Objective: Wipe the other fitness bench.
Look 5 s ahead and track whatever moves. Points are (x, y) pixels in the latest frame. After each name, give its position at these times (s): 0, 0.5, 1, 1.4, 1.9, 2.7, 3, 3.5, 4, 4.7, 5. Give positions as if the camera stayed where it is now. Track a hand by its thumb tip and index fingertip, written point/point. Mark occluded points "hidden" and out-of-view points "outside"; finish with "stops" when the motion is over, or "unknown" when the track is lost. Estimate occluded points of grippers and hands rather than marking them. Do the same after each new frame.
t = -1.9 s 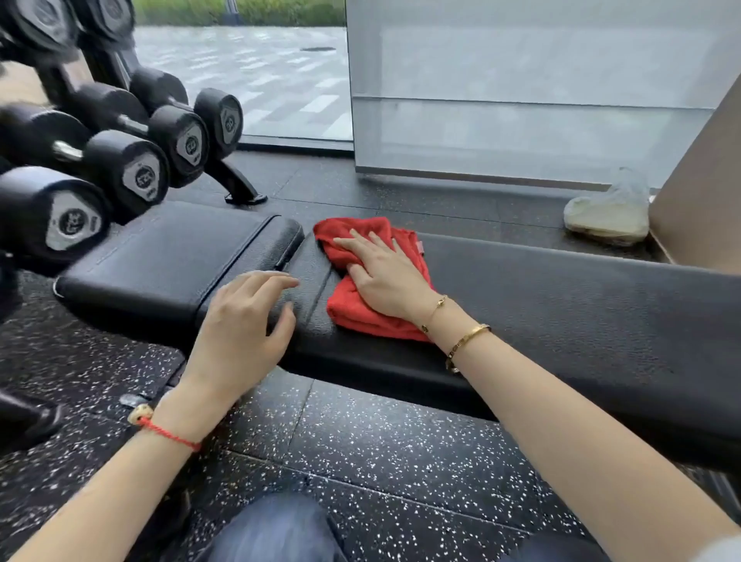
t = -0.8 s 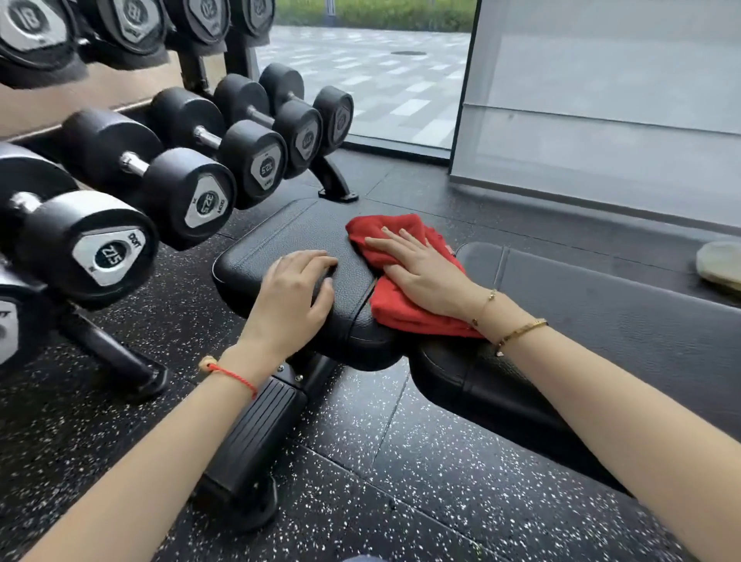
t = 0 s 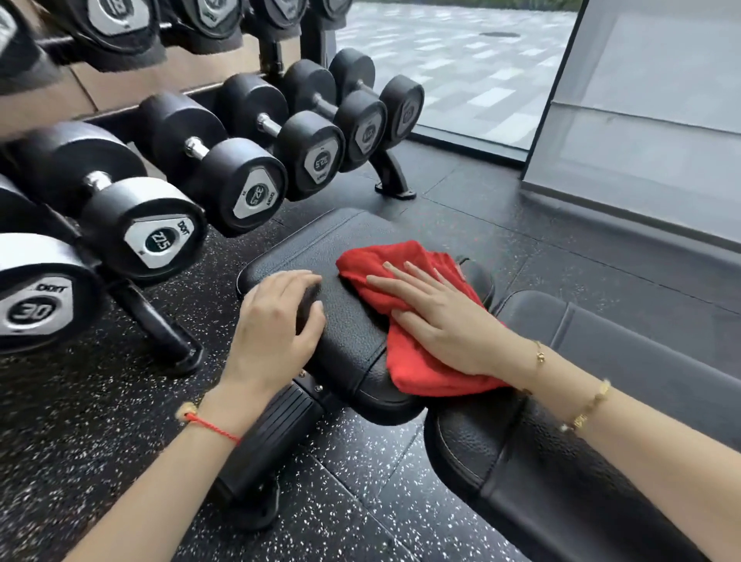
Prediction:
red towel: (423, 319) (361, 278) (358, 252) (395, 282) (332, 284) (417, 267) (414, 343) (441, 309) (388, 258) (493, 335) (541, 342)
left hand: (318, 305)/(319, 282) (296, 288)/(297, 265) (266, 293)/(268, 268) (276, 304)/(278, 280) (235, 302)/(238, 280) (308, 297)/(308, 272) (310, 300)/(311, 276) (312, 301)/(313, 277) (312, 301)/(312, 277) (400, 316)/(402, 289) (415, 327)/(413, 296)
right hand: (394, 308)/(367, 274) (331, 271)/(311, 241) (332, 243)/(317, 217) (367, 269)/(348, 240) (303, 276)/(281, 248) (386, 253)/(374, 223) (382, 340)/(358, 294) (411, 300)/(393, 260) (361, 248)/(349, 220) (466, 325)/(445, 281) (513, 322)/(497, 281)

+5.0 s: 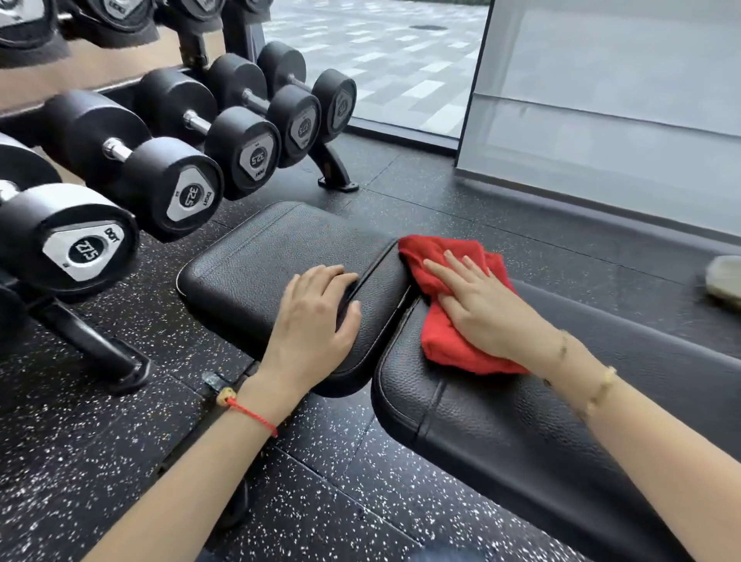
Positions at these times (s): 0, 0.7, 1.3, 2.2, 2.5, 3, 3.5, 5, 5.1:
red towel: (464, 305) (431, 280) (393, 264) (453, 299) (475, 347) (503, 354) (542, 347) outside outside
left hand: (355, 304)/(352, 277) (354, 308)/(353, 277) (324, 295)/(317, 270) (396, 298)/(395, 269) (394, 313)/(396, 288) (394, 318)/(394, 291) (405, 319)/(398, 292) (610, 404)/(600, 372) (652, 417)/(639, 382)
right hand: (440, 290)/(424, 256) (408, 264)/(401, 230) (371, 250)/(357, 223) (434, 290)/(426, 248) (447, 340)/(435, 287) (472, 339)/(475, 288) (512, 328)/(520, 282) outside outside

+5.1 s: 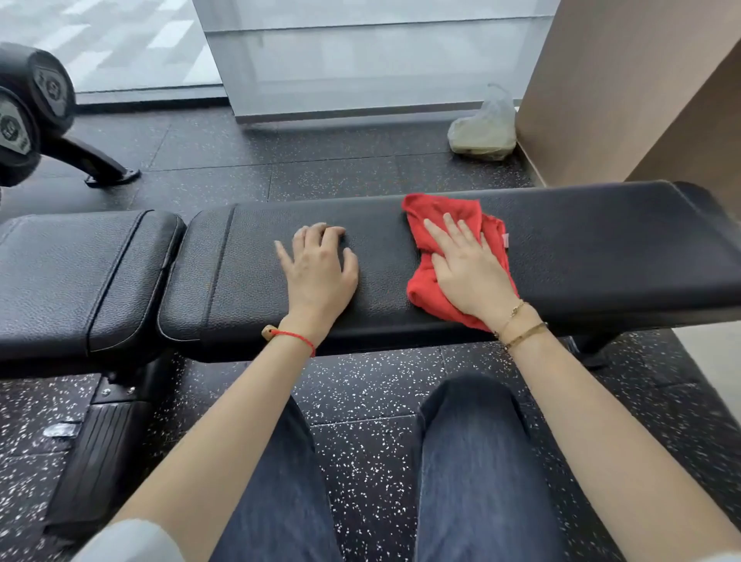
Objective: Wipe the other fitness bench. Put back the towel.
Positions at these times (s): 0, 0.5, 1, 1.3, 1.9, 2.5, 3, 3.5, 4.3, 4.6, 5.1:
red towel: (459, 261) (456, 247) (510, 228) (495, 261) (515, 227) (641, 241) (486, 222) (425, 259) (419, 260) (413, 253) (425, 244)
left hand: (345, 249)/(340, 231) (369, 247)/(360, 232) (370, 248)/(362, 233) (369, 247)/(360, 230) (370, 249)/(362, 232) (368, 252)/(360, 233) (370, 249)/(362, 231) (358, 247)/(358, 230) (363, 247)/(363, 234) (365, 245)/(366, 230) (325, 250)/(335, 223)
right hand: (436, 254)/(431, 217) (432, 246)/(422, 211) (487, 221)/(485, 190) (473, 258)/(460, 223) (491, 216)/(487, 187) (620, 226)/(623, 198) (461, 210)/(456, 182) (399, 255)/(389, 219) (426, 252)/(441, 240) (430, 240)/(440, 226) (425, 231)/(442, 195)

